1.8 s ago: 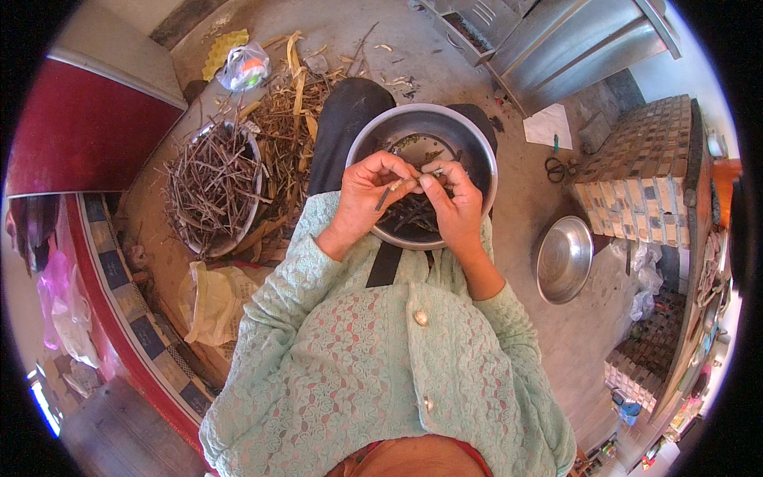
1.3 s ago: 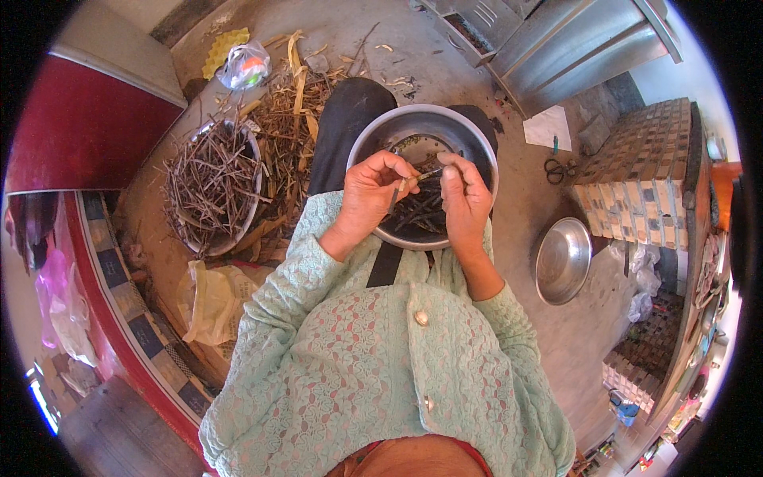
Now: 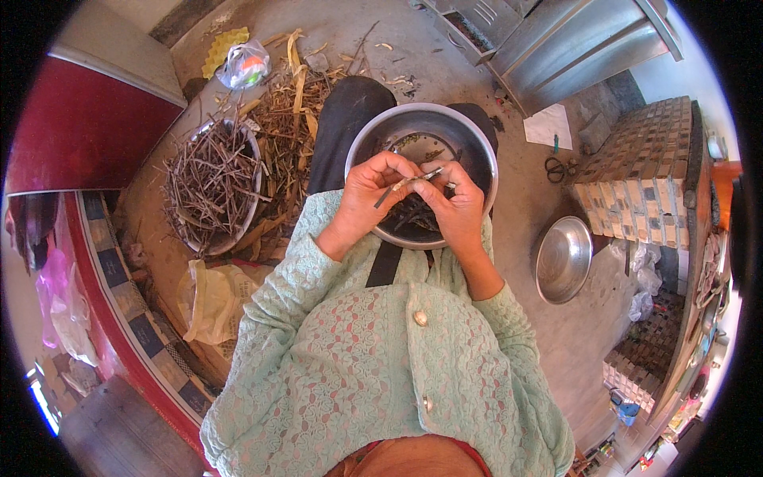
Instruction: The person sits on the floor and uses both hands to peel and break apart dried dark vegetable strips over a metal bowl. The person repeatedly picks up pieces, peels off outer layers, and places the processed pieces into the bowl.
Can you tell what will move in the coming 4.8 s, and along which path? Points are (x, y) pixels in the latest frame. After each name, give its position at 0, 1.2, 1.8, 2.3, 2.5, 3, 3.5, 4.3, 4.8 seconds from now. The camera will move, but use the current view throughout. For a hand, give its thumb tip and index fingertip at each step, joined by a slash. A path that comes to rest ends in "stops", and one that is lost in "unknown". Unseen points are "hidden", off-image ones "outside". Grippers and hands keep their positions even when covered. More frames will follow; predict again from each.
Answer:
dark dried bean pod: (408, 181) (403, 183) (423, 199) (436, 185) (432, 182) (300, 156) hidden hidden hidden
left hand: (416, 187)/(411, 176) (416, 185)/(412, 177) (427, 202)/(424, 196) (424, 191)/(420, 183) (417, 187)/(415, 178) (298, 160)/(281, 140) (282, 159)/(274, 148) (418, 188)/(417, 174) (427, 199)/(420, 200)
right hand: (421, 181)/(429, 171) (437, 173)/(434, 172) (440, 173)/(439, 181) (467, 164)/(448, 167) (458, 162)/(437, 160) (373, 138)/(324, 124) (424, 190)/(424, 178) (433, 159)/(431, 163) (430, 173)/(431, 174)

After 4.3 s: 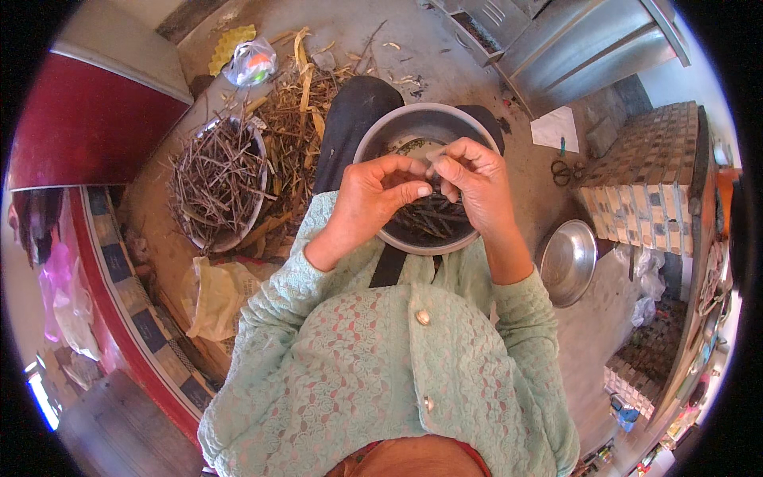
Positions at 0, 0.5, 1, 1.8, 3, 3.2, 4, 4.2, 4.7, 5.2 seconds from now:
dark dried bean pod: (432, 175) (431, 188) (434, 188) (433, 194) (432, 183) (430, 180) (438, 175) (438, 172) (431, 173) (447, 180)
left hand: (425, 190)/(424, 176) (433, 201)/(426, 202) (436, 192)/(431, 200) (432, 187)/(432, 201) (425, 181)/(429, 191) (423, 177)/(425, 187) (419, 176)/(427, 173) (420, 173)/(429, 181) (425, 184)/(429, 187) (433, 190)/(438, 198)
right hand: (440, 161)/(438, 165) (436, 175)/(438, 176) (441, 181)/(440, 168) (445, 177)/(440, 156) (438, 177)/(445, 152) (437, 180)/(445, 152) (460, 168)/(447, 163) (456, 169)/(444, 163) (440, 178)/(439, 167) (469, 166)/(460, 171)

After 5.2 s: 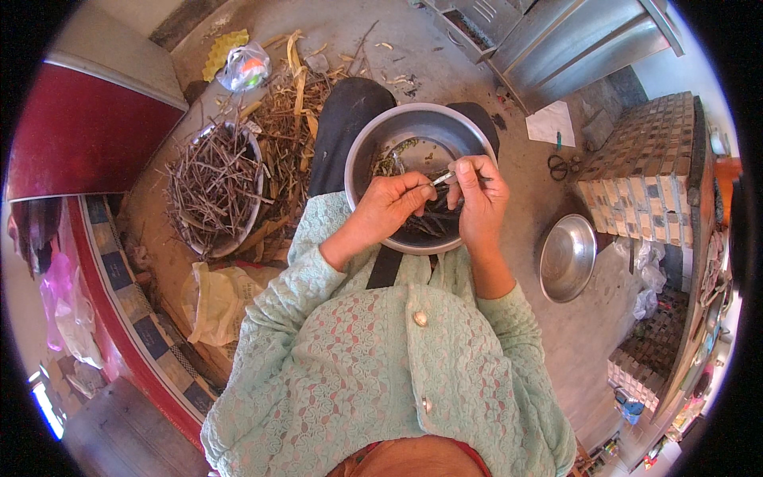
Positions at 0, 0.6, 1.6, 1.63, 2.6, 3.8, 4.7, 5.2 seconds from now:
left hand: (428, 189)/(433, 197) (426, 188)/(429, 195) (414, 183)/(420, 186) (412, 183)/(419, 185) (415, 179)/(423, 183) (401, 169)/(415, 152) (420, 189)/(434, 176) (413, 189)/(429, 172)
right hand: (463, 163)/(454, 169) (446, 171)/(439, 174) (449, 170)/(440, 164) (453, 168)/(443, 162) (464, 167)/(447, 165) (478, 168)/(472, 154) (447, 171)/(446, 164) (450, 173)/(450, 163)

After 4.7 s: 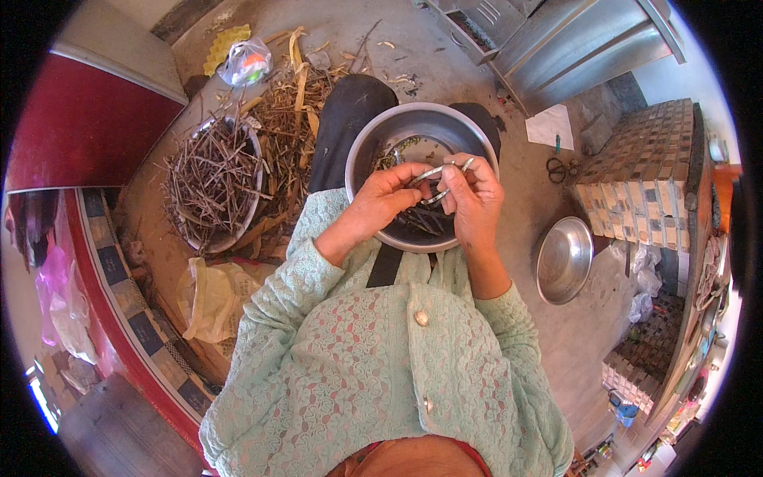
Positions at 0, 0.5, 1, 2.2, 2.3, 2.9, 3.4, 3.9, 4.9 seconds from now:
left hand: (422, 187)/(436, 174) (414, 187)/(431, 170) (419, 185)/(434, 168) (423, 182)/(429, 180) (424, 182)/(429, 181) (417, 178)/(426, 181) (418, 183)/(425, 174) (426, 189)/(428, 186) (412, 180)/(420, 170)
right hand: (450, 170)/(448, 163) (453, 171)/(453, 162) (459, 169)/(458, 160) (450, 171)/(448, 163) (446, 173)/(445, 163) (460, 170)/(450, 160) (461, 171)/(458, 160) (449, 178)/(453, 171) (434, 173)/(436, 161)

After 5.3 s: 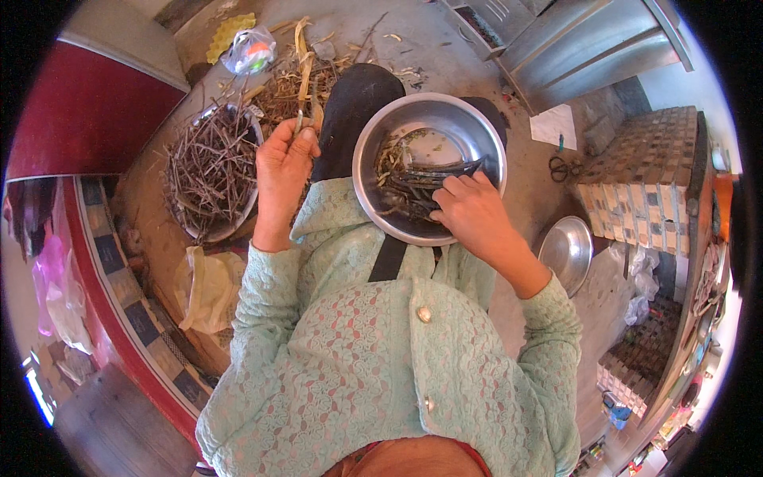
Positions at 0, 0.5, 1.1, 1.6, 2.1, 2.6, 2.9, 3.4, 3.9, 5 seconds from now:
dark dried bean pod: (298, 124) (267, 122) (394, 149) (259, 127) hidden hidden hidden hidden hidden hidden
dark dried bean pod: (439, 191) (437, 185) (469, 169) (457, 175) (460, 172) (431, 181) (427, 180) (426, 182) (428, 197) (435, 188)
left hand: (309, 130)/(317, 125) (271, 138)/(279, 129) (401, 159)/(411, 155) (281, 128)/(266, 110) (344, 188)/(338, 173) (427, 182)/(428, 169) (422, 177)/(417, 175) (422, 172)/(420, 176) (425, 174)/(424, 177) (432, 183)/(431, 182)
right hand: (439, 212)/(447, 207) (450, 197)/(458, 189) (469, 170)/(469, 170) (459, 174)/(451, 170) (466, 166)/(456, 165) (434, 185)/(429, 186) (428, 185)/(430, 184) (428, 185)/(437, 182) (430, 188)/(433, 190) (430, 189)/(440, 190)

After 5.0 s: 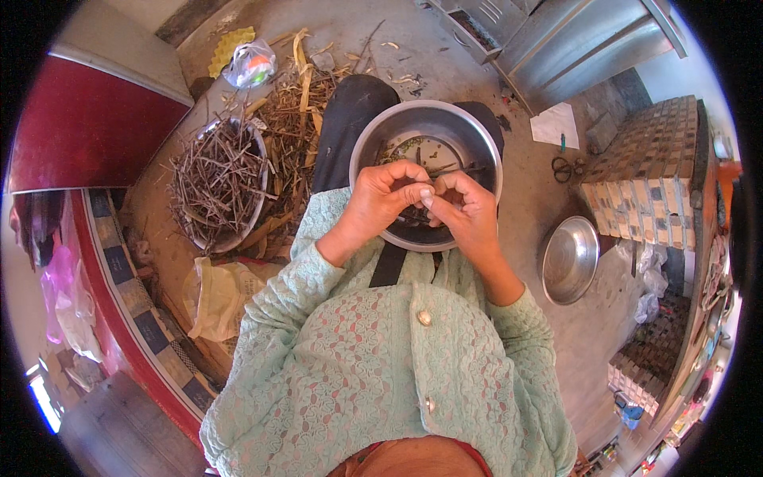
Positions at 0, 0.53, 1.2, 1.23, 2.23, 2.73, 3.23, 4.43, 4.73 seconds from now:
dark dried bean pod: (430, 193) (432, 189) (432, 188) (432, 188) (432, 187) (427, 184) (426, 183) (417, 175) (420, 179)
left hand: (427, 189)/(426, 188) (430, 184)/(427, 187) (428, 198)/(426, 198) (428, 199)/(425, 199) (424, 191)/(425, 194) (424, 185)/(426, 176) (423, 183)/(426, 186) (409, 163)/(414, 171) (413, 169)/(422, 174)
right hand: (426, 195)/(436, 196) (430, 193)/(437, 194) (433, 192)/(438, 193) (433, 192)/(438, 194) (438, 190)/(443, 196) (425, 202)/(438, 192) (426, 198)/(438, 192) (435, 197)/(447, 197) (442, 185)/(445, 167)

